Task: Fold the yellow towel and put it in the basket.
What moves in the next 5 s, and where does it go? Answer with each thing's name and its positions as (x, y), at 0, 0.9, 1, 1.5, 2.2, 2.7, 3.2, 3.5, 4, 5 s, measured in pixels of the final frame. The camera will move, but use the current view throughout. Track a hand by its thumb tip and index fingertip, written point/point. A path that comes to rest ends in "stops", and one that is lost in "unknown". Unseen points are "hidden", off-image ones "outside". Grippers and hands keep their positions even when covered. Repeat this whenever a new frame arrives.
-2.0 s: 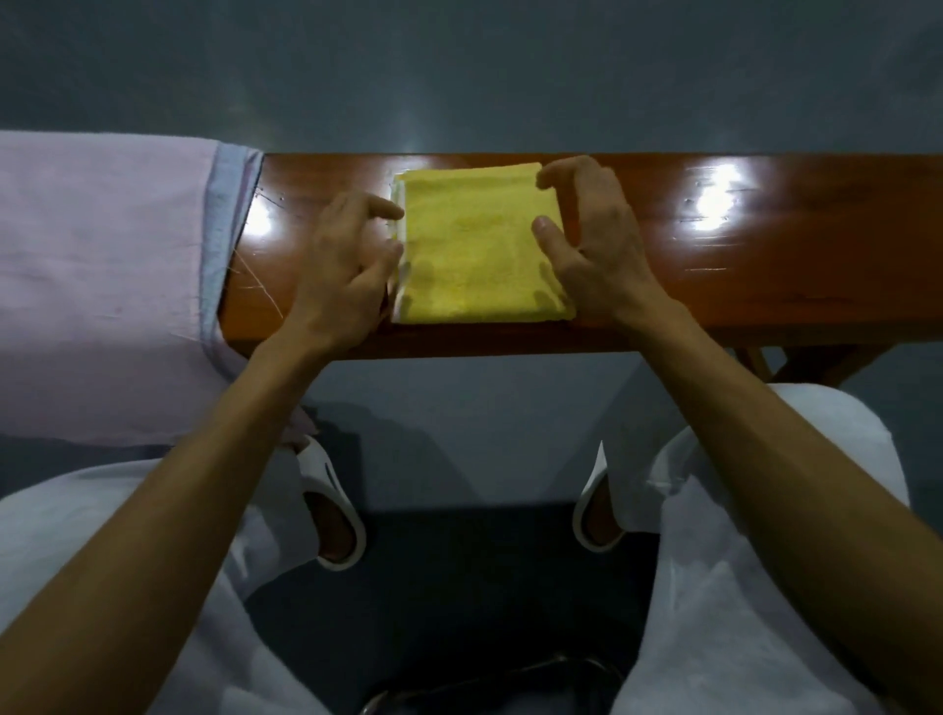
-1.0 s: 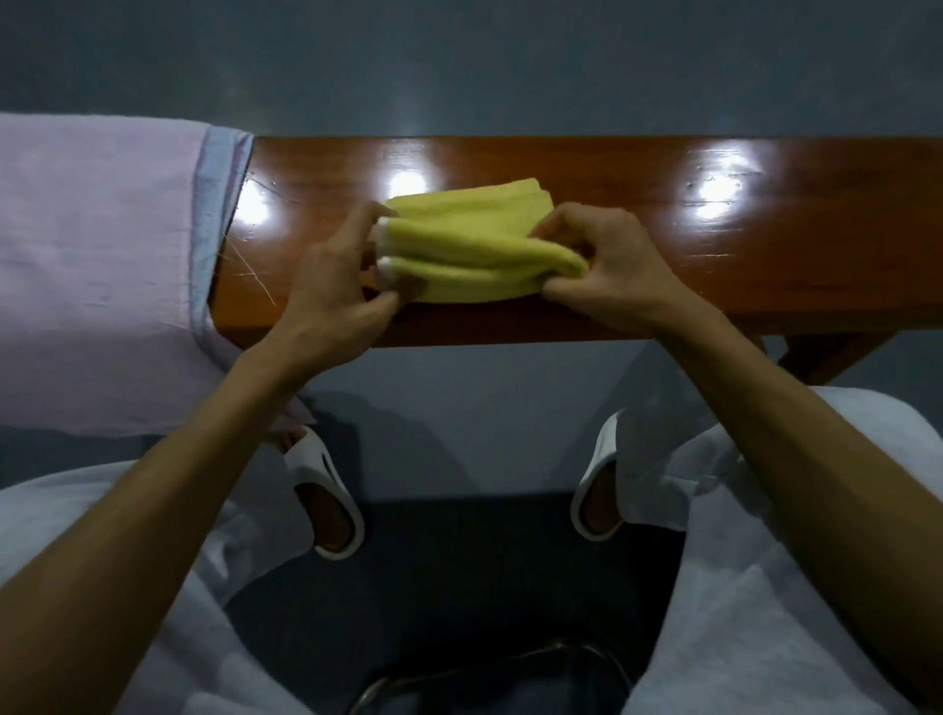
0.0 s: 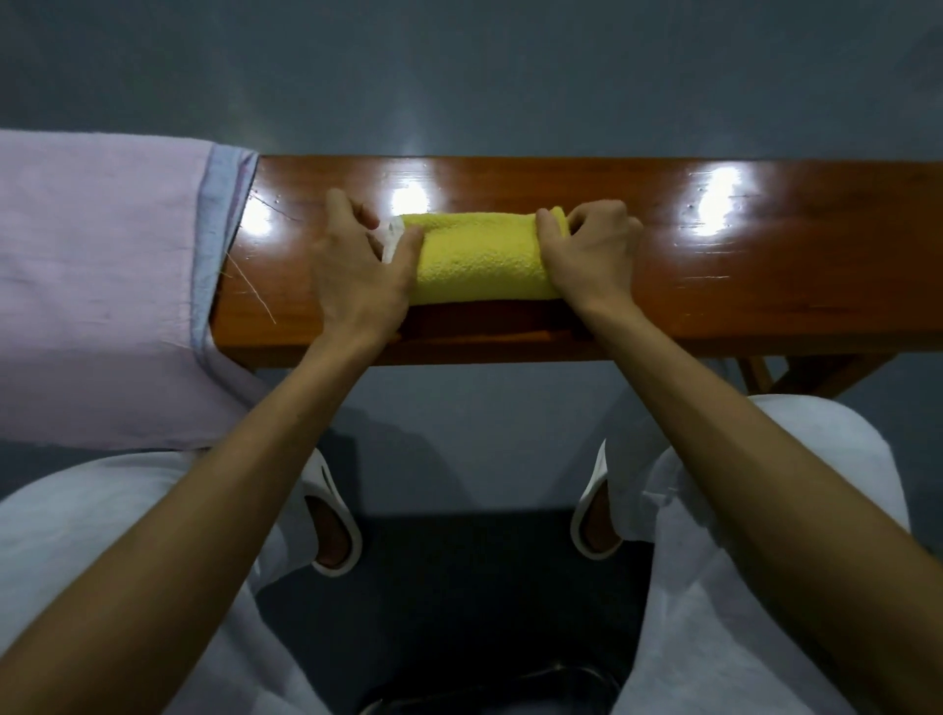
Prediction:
yellow towel: (479, 258) (488, 246) (490, 245) (481, 247) (511, 261) (533, 271) (600, 295) (661, 323) (836, 376) outside
left hand: (417, 217)/(369, 216) (486, 247)/(484, 199) (479, 249)/(474, 201) (422, 251)/(418, 210) (455, 253)/(435, 228) (464, 267)/(471, 237) (521, 291)/(542, 265) (549, 319)/(583, 282) (694, 367)/(735, 324) (843, 611)/(849, 595)
right hand: (542, 206)/(556, 252) (516, 242)/(518, 197) (529, 242)/(524, 200) (547, 245)/(539, 206) (560, 264)/(549, 226) (577, 274)/(572, 234) (677, 288)/(652, 247) (731, 329)/(700, 287) (881, 376)/(873, 320) outside

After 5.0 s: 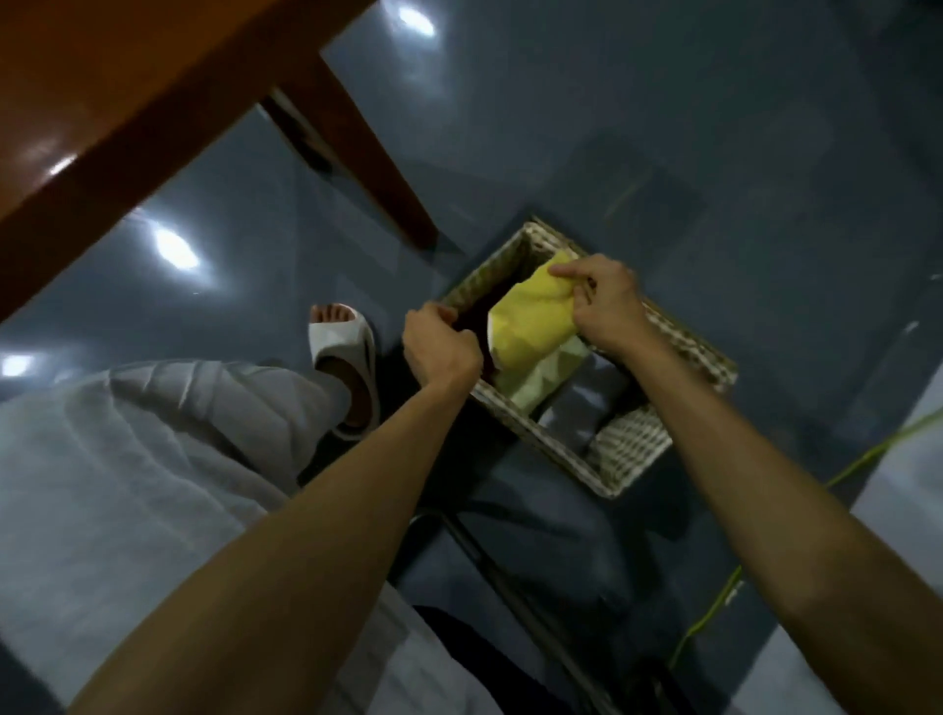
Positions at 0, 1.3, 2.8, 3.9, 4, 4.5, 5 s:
yellow towel: (533, 313) (613, 383) (594, 394) (577, 404) (577, 404) (577, 404) hidden
left hand: (452, 338)/(453, 320) (572, 440)/(585, 396) (549, 396)/(544, 363) (498, 364)/(487, 298) (459, 351)/(449, 279) outside outside
right hand: (582, 292)/(555, 274) (579, 416)/(599, 376) (604, 388)/(656, 380) (516, 347)/(547, 304) (489, 328)/(518, 279) (14, 194)/(43, 72) outside

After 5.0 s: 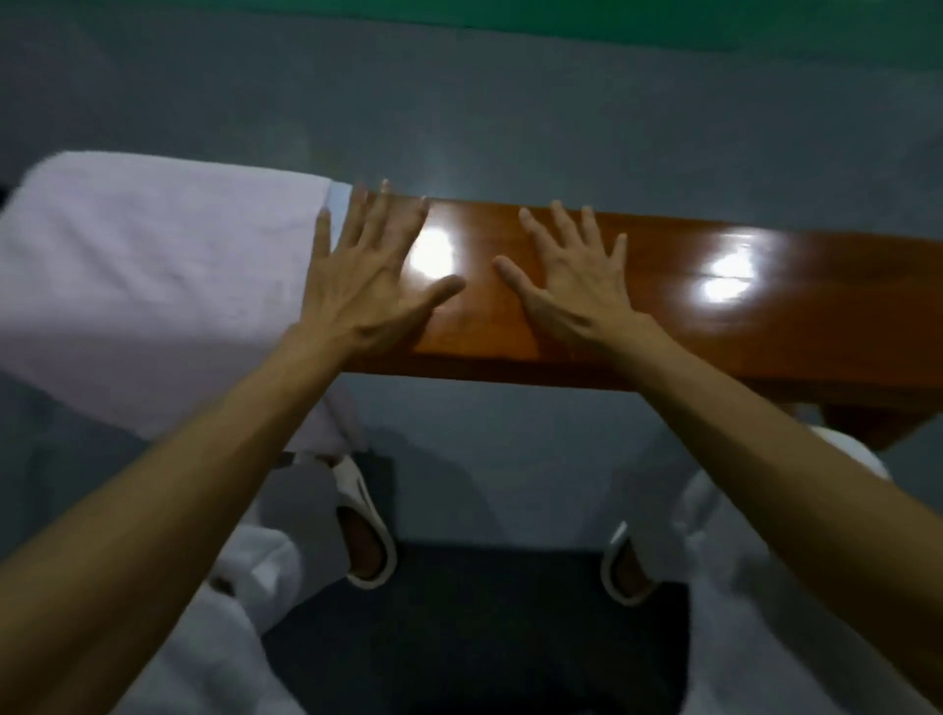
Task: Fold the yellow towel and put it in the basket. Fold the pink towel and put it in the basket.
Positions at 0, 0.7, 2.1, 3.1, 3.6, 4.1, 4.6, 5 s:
pink towel: (165, 273) (169, 276) (616, 280) (627, 265) (626, 278) (623, 275) (628, 266) (659, 154)
left hand: (458, 274)/(420, 195) (123, 259)/(96, 264) (547, 289)/(513, 238) (470, 237)/(459, 248) (492, 290)/(487, 257) (458, 250)/(448, 244) (459, 241)/(468, 244) (469, 80)/(475, 66)
right hand: (499, 257)/(527, 207) (273, 254)/(306, 251) (665, 278)/(681, 251) (739, 259)/(742, 266) (715, 309)/(713, 285) (741, 279)/(742, 266) (752, 270)/(731, 271) (792, 120)/(801, 109)

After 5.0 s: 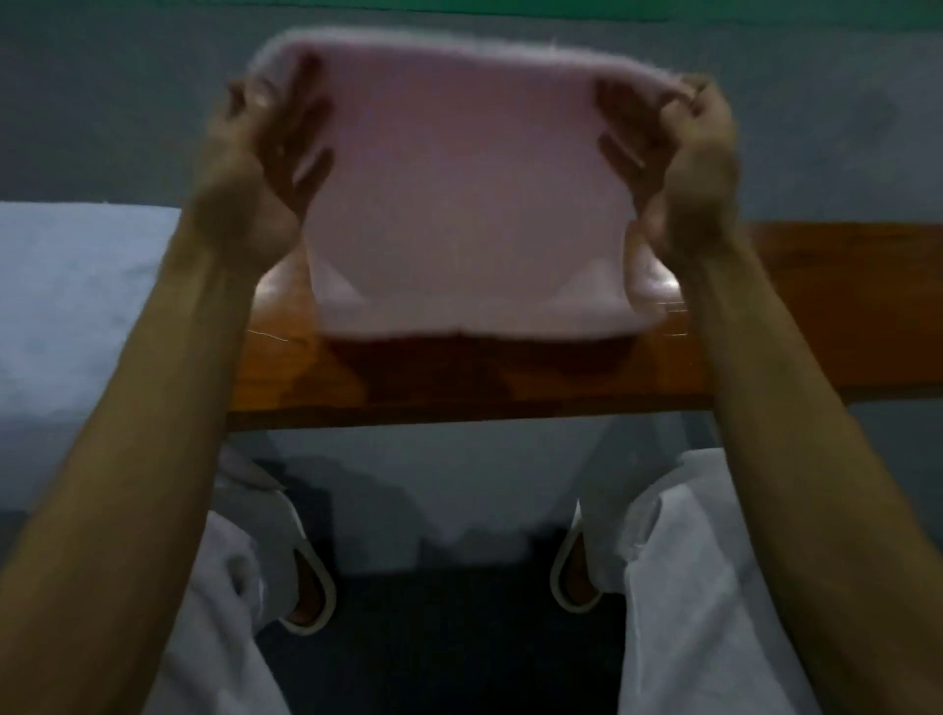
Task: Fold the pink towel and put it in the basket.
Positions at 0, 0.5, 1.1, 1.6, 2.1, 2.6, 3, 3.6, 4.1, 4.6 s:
pink towel: (469, 184) (453, 273) (459, 314) (456, 320) (455, 319) (452, 321) (457, 321) (460, 325) (463, 328) (464, 332)
left hand: (277, 96)/(282, 78) (298, 310)/(300, 319) (394, 318)/(372, 294) (420, 320)/(392, 303) (416, 308)/(394, 256) (385, 334)/(356, 277) (335, 300)/(297, 278) (311, 277)/(296, 280) (315, 299)/(315, 280) (289, 265)/(302, 261)
right hand: (653, 118)/(657, 106) (626, 296)/(619, 300) (541, 292)/(547, 280) (513, 294)/(536, 303) (492, 304)/(505, 255) (523, 323)/(542, 271) (597, 280)/(607, 279) (606, 265)/(615, 260) (602, 299)/(599, 272) (617, 263)/(608, 246)

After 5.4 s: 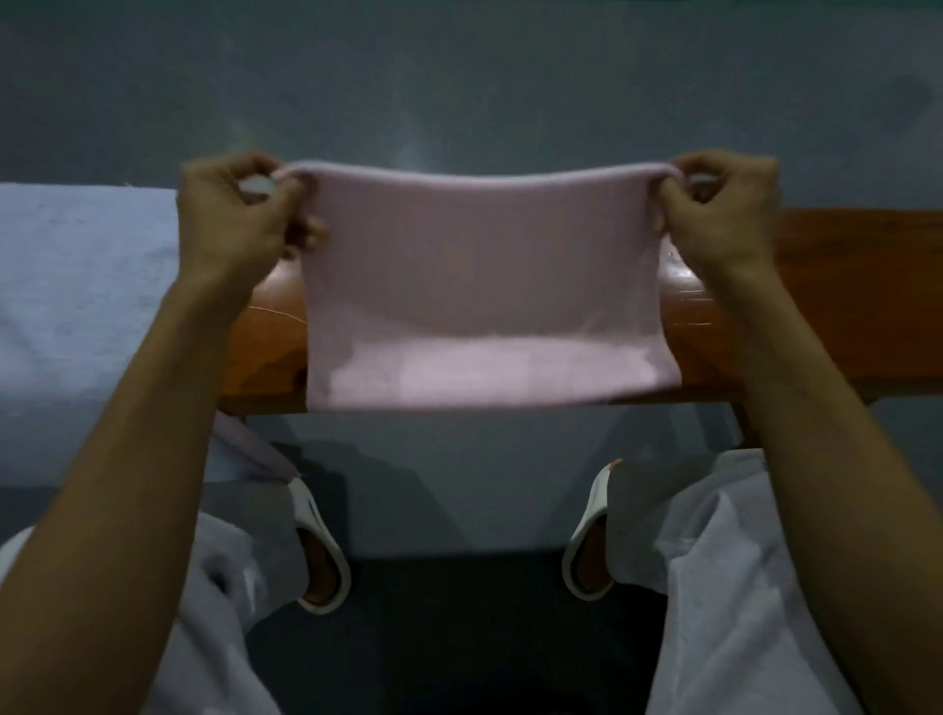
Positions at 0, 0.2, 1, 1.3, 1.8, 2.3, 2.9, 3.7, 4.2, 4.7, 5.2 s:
pink towel: (483, 283) (473, 162) (477, 297) (478, 303) (473, 281) (469, 279) (474, 303) (474, 300) (544, 292) (482, 295) (468, 292)
left hand: (310, 176)/(305, 185) (225, 75)/(248, 101) (385, 298)/(351, 250) (379, 302)/(354, 287) (334, 214)/(324, 211) (456, 283)/(441, 236) (407, 310)/(377, 253) (445, 319)/(421, 262) (452, 301)/(434, 279) (402, 244)/(419, 288) (446, 269)/(419, 225)
right hand: (667, 176)/(656, 176) (716, 97)/(716, 106) (602, 278)/(602, 238) (595, 296)/(600, 276) (590, 212)/(605, 193) (460, 294)/(460, 239) (540, 301)/(562, 245) (596, 274)/(633, 270) (659, 222)/(662, 224) (406, 281)/(422, 236) (475, 277)/(478, 232)

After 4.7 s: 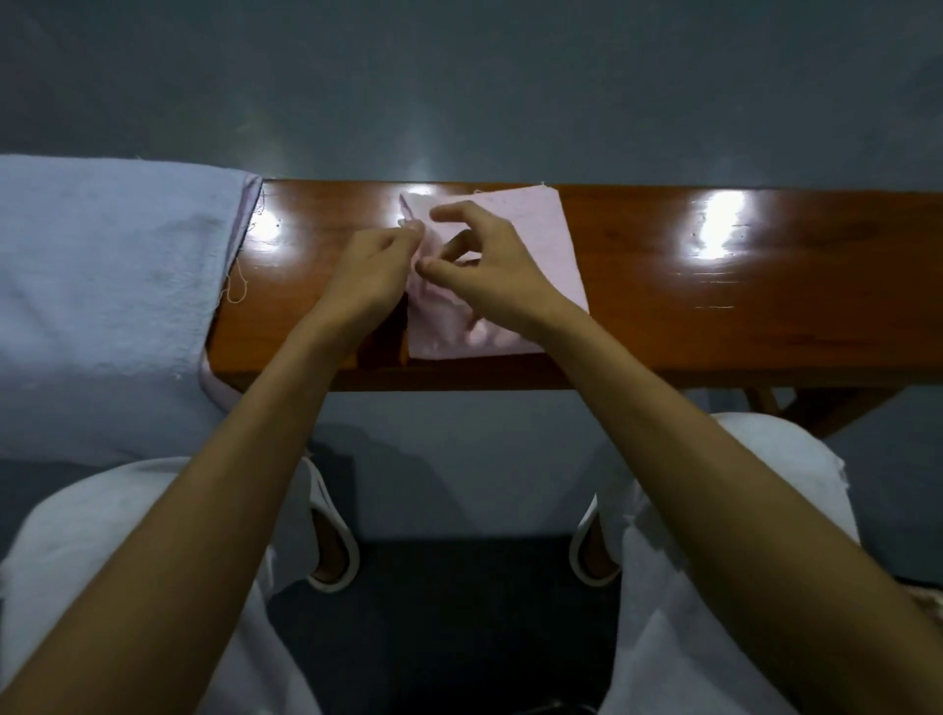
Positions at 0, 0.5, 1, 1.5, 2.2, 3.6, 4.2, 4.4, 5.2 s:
pink towel: (498, 273) (483, 270) (482, 269) (487, 268) (488, 291) (500, 283) (488, 271) (487, 272) (511, 285)
left hand: (416, 219)/(433, 266) (461, 245)/(434, 200) (457, 268)/(433, 211) (452, 262)/(438, 222) (447, 388)/(441, 302) (470, 286)/(472, 242) (441, 265)/(441, 225) (436, 263)/(442, 228) (458, 273)/(458, 255)
right hand: (420, 257)/(437, 211) (491, 255)/(495, 208) (500, 262)/(513, 208) (528, 252)/(531, 193) (537, 380)/(534, 297) (574, 206)/(595, 221) (541, 273)/(533, 232) (552, 274)/(546, 233) (575, 296)/(561, 259)

